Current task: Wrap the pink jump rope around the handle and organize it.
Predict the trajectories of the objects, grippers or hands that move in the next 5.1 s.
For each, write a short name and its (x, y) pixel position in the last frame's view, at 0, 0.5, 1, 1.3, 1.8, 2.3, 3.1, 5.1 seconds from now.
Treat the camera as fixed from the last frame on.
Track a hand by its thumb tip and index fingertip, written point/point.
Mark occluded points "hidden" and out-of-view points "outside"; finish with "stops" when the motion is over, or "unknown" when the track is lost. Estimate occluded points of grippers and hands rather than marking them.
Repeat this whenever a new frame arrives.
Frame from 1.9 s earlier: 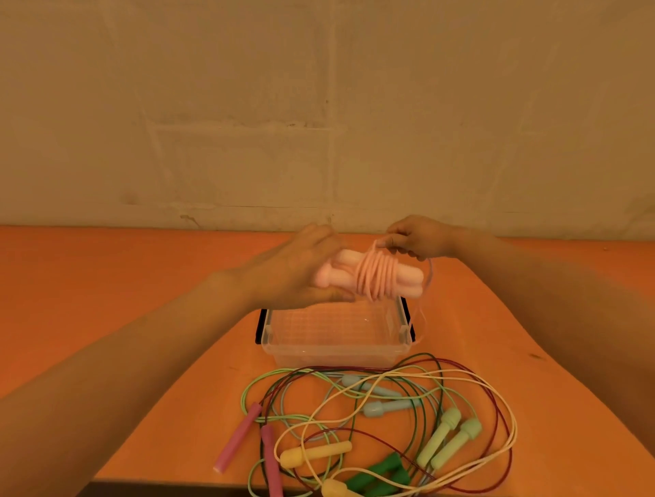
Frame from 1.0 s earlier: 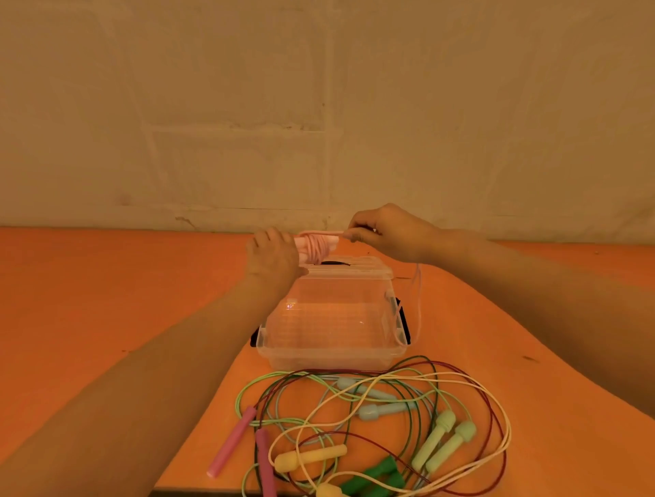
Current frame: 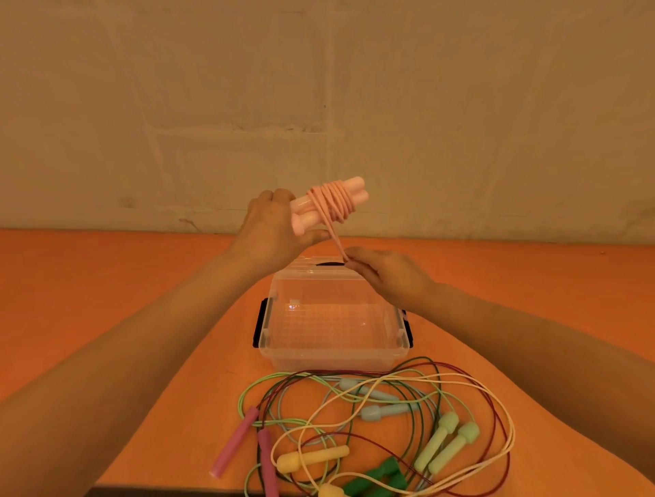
light pink jump rope: (330, 202) (350, 219) (340, 195) (308, 172) (375, 302) (349, 315) (316, 216) (355, 299)
left hand: (327, 233)/(294, 204) (318, 257)/(317, 214) (316, 238)/(309, 194) (296, 216)/(280, 177) (329, 321)/(359, 273) (312, 327)/(334, 288) (303, 250)/(289, 234) (312, 308)/(336, 271)
right hand: (347, 261)/(342, 251) (347, 262)/(338, 273) (355, 277)/(351, 294) (365, 278)/(364, 297) (381, 245)/(375, 257) (382, 229)/(378, 236) (334, 255)/(331, 244) (366, 242)/(365, 247)

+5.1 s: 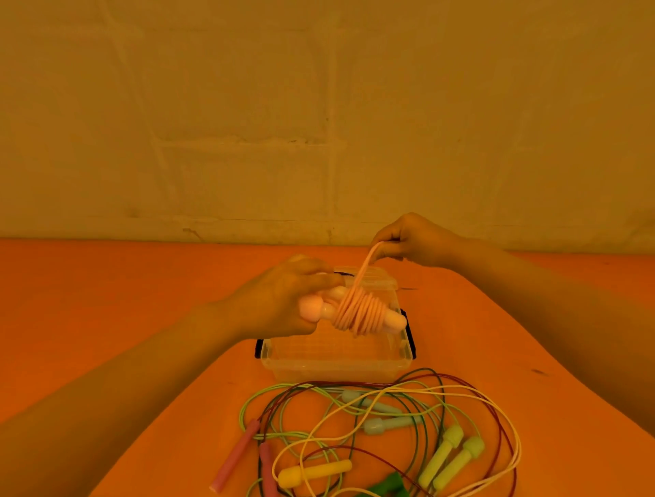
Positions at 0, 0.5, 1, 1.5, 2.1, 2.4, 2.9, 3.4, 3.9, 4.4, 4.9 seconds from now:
light pink jump rope: (358, 310) (352, 288) (339, 254) (345, 260) (350, 270) (351, 276) (333, 276) (350, 291) (351, 324) (359, 310) (355, 320)
left hand: (315, 320)/(339, 283) (327, 301)/(334, 264) (319, 277)/(312, 244) (334, 291)/(318, 239) (344, 303)/(321, 252) (349, 314)/(322, 260) (346, 304)/(313, 267) (345, 323)/(324, 270) (349, 350)/(345, 290) (348, 347)/(347, 290) (342, 339)/(347, 301)
right hand: (369, 253)/(368, 258) (336, 253)/(343, 259) (332, 272)/(333, 262) (348, 302)/(343, 276) (361, 296)/(352, 312) (357, 303)/(351, 307) (342, 304)/(340, 302) (349, 310)/(394, 246) (345, 338)/(337, 296) (352, 325)/(351, 294) (348, 322)/(341, 294)

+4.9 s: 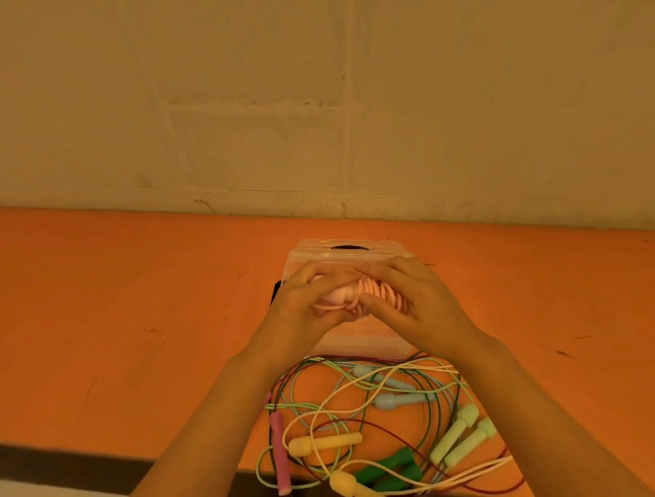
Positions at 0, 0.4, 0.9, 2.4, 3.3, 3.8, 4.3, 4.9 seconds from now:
light pink jump rope: (370, 295) (357, 305) (368, 296) (361, 308) (376, 290) (371, 297) (369, 296) (363, 297)
left hand: (355, 315)/(362, 274) (353, 318)/(354, 276) (358, 299)/(346, 264) (345, 255)/(354, 246) (360, 288)/(354, 273) (362, 294)/(361, 298) (362, 282)/(363, 302) (360, 292)/(362, 300)
right hand: (362, 297)/(356, 267) (354, 323)/(350, 278) (358, 316)/(363, 265) (340, 338)/(354, 262) (357, 307)/(363, 253) (357, 308)/(362, 254) (352, 304)/(358, 254) (354, 312)/(363, 278)

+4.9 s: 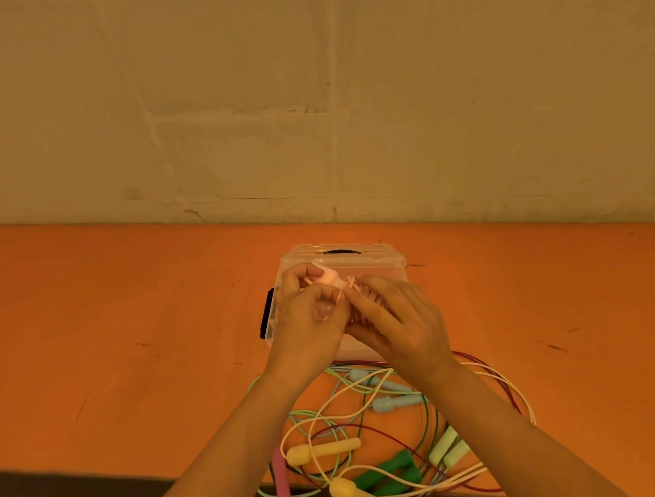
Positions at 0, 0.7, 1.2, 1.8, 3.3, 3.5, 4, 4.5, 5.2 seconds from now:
light pink jump rope: (352, 300) (353, 301) (353, 305) (356, 302) (358, 307) (359, 303) (370, 295) (360, 305) (361, 306)
left hand: (349, 296)/(351, 303) (349, 307)/(344, 309) (338, 303)/(333, 303) (341, 304)/(331, 296) (331, 292)/(340, 284) (337, 296)/(341, 289) (354, 293)/(367, 288) (347, 293)/(349, 291) (350, 299)/(347, 297)
right hand: (344, 316)/(351, 282) (351, 318)/(356, 292) (346, 315)/(351, 289) (350, 311)/(356, 286) (335, 318)/(336, 266) (340, 316)/(343, 271) (352, 305)/(359, 269) (346, 320)/(351, 278) (345, 315)/(345, 277)

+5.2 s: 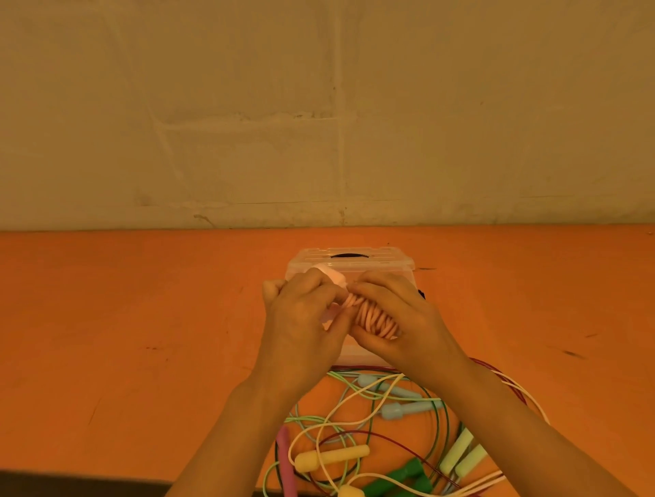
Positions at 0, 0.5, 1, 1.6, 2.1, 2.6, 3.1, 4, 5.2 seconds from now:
light pink jump rope: (365, 312) (370, 311) (373, 312) (370, 311) (372, 310) (370, 315) (370, 326) (367, 333) (369, 336)
left hand: (354, 305)/(352, 303) (338, 298)/(331, 303) (343, 295)/(340, 306) (348, 292)/(332, 304) (346, 290)/(334, 301) (350, 302)/(348, 305) (344, 323)/(351, 321) (347, 326)/(343, 328) (340, 326)/(345, 320)
right hand: (349, 321)/(350, 282) (353, 326)/(349, 280) (353, 331)/(354, 270) (356, 324)/(360, 281) (355, 320)/(362, 280) (354, 325)/(355, 284) (356, 333)/(358, 295) (352, 345)/(355, 304) (353, 346)/(356, 305)

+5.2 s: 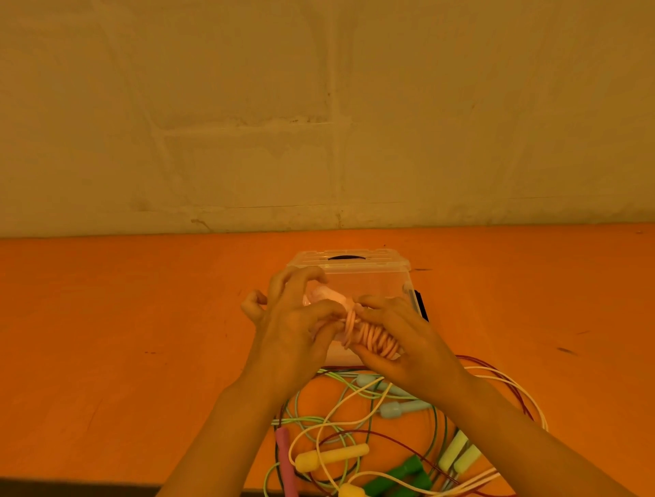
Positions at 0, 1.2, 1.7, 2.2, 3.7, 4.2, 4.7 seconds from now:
light pink jump rope: (367, 332) (367, 347) (364, 343) (366, 333) (355, 345) (300, 339) (234, 362)
left hand: (338, 323)/(343, 317) (353, 331)/(356, 318) (336, 319)/(347, 305) (342, 322)/(352, 308) (333, 320)/(340, 314) (273, 362)/(263, 322) (243, 420)/(208, 361)
right hand: (352, 343)/(354, 302) (347, 362)/(357, 308) (360, 351)/(357, 302) (359, 332)/(358, 302) (344, 370)/(342, 314) (294, 356)/(305, 317) (222, 377)/(242, 354)

